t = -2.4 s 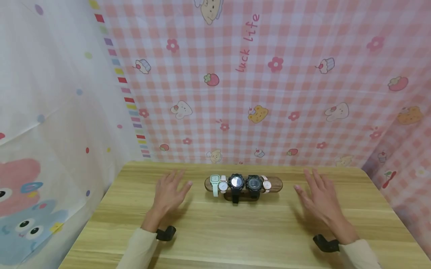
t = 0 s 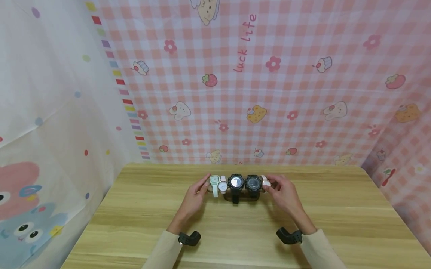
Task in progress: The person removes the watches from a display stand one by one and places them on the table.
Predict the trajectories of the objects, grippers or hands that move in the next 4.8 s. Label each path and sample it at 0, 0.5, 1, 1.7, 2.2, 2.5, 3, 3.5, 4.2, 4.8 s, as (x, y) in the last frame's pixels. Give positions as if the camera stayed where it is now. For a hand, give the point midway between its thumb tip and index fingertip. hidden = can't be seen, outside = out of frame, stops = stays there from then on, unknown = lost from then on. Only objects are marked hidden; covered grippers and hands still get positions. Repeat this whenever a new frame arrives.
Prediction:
small rose-gold watch with pale pink strap: (267, 184) (268, 183) (273, 183) (277, 182) (281, 182) (283, 184) (286, 185) (291, 189) (292, 199) (288, 210)
right hand: (261, 180) (263, 179) (268, 179) (271, 178) (275, 178) (277, 178) (280, 179) (284, 183) (285, 194) (281, 205)

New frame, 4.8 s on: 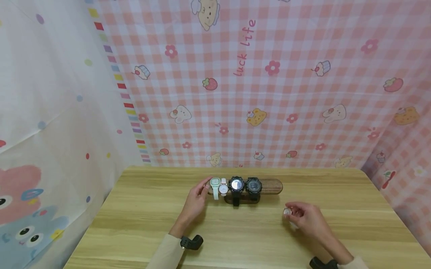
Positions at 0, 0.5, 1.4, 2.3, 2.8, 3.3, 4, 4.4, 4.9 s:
small rose-gold watch with pale pink strap: (288, 212) (285, 216) (280, 219) (285, 222) stops
chunky black digital watch: (253, 186) (253, 186) (253, 186) (253, 186) (253, 186) (253, 186) (254, 186) (255, 186) (263, 186)
right hand: (281, 208) (277, 210) (272, 214) (276, 191) (262, 185) (253, 182) (250, 182) (251, 182) (258, 182)

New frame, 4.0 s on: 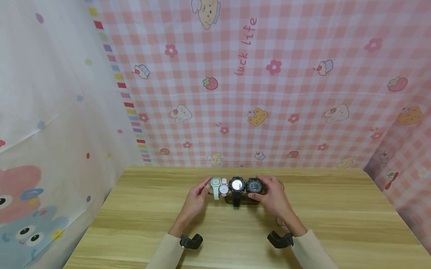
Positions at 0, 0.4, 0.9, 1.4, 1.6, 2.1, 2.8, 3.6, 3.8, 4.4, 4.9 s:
chunky black digital watch: (255, 187) (256, 186) (264, 186) (273, 187) (275, 187) (279, 187) (286, 189) (285, 193) (280, 196) (264, 211) (261, 215)
right hand: (250, 183) (251, 182) (259, 183) (267, 182) (269, 182) (273, 182) (279, 184) (277, 188) (273, 193) (257, 206) (253, 209)

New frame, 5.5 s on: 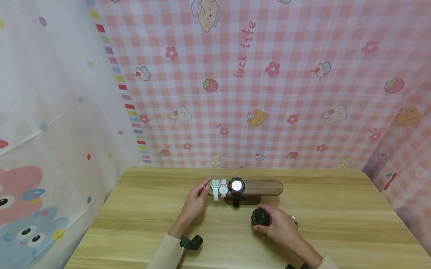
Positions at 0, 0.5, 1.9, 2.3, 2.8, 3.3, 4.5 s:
right hand: (252, 212) (251, 215) (254, 206) (269, 188) (271, 181) stops

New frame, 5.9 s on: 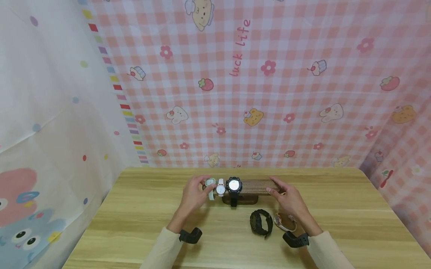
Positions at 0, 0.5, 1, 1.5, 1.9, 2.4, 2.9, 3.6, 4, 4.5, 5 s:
mint green square watch: (210, 183) (207, 183) (203, 184) (198, 186) (198, 188) (212, 196) (228, 207) (238, 216) (241, 220) stops
left hand: (213, 179) (210, 179) (206, 180) (202, 182) (203, 184) (216, 192) (231, 204) (240, 213) (243, 217) stops

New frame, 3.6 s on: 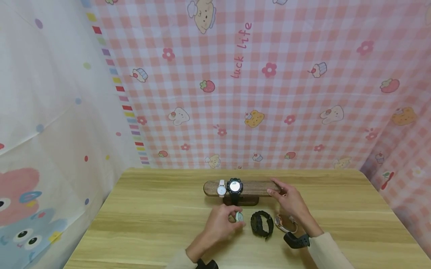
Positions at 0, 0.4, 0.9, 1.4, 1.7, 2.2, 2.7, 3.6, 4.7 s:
mint green square watch: (239, 217) (242, 221) (243, 223) (242, 223) (242, 222) (235, 224) stops
left hand: (241, 214) (244, 218) (246, 220) (246, 220) (244, 215) (231, 198) (223, 186) (225, 185) (220, 184)

